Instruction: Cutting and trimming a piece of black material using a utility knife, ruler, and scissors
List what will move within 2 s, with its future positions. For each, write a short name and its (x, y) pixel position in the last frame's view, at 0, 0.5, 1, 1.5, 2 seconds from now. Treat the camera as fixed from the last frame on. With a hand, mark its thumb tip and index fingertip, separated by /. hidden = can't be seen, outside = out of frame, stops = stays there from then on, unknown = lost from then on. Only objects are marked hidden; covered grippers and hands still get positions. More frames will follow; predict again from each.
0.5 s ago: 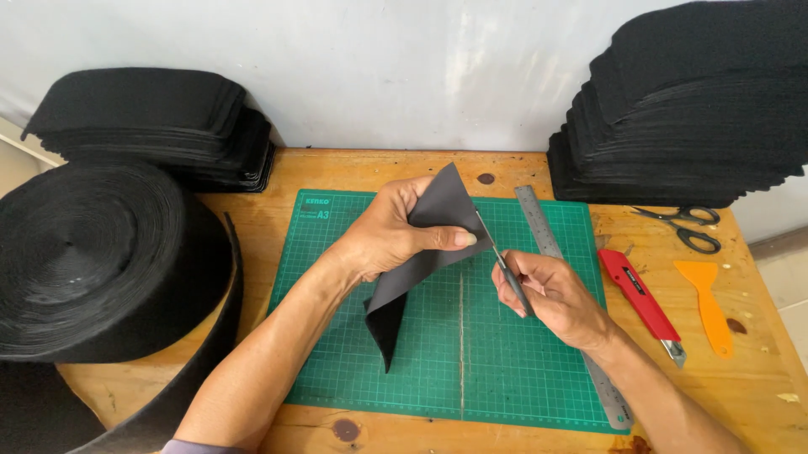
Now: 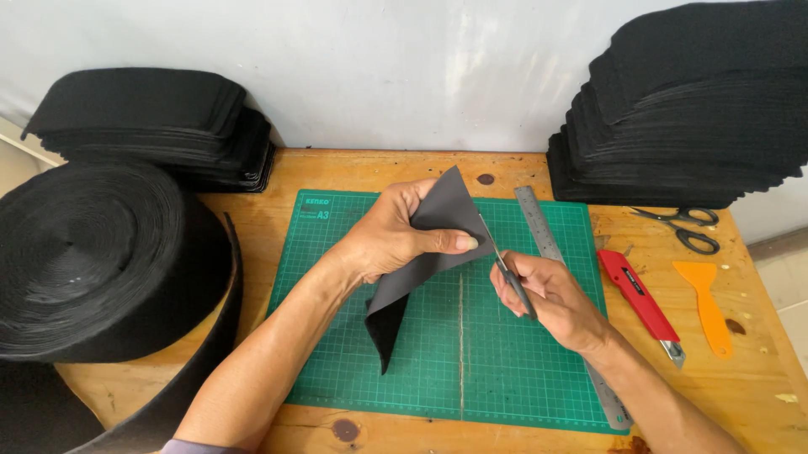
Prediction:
left hand: (477, 246)/(471, 216) (481, 248)/(474, 218) (478, 243)/(472, 210) (465, 227)/(456, 198) (459, 225)/(452, 209)

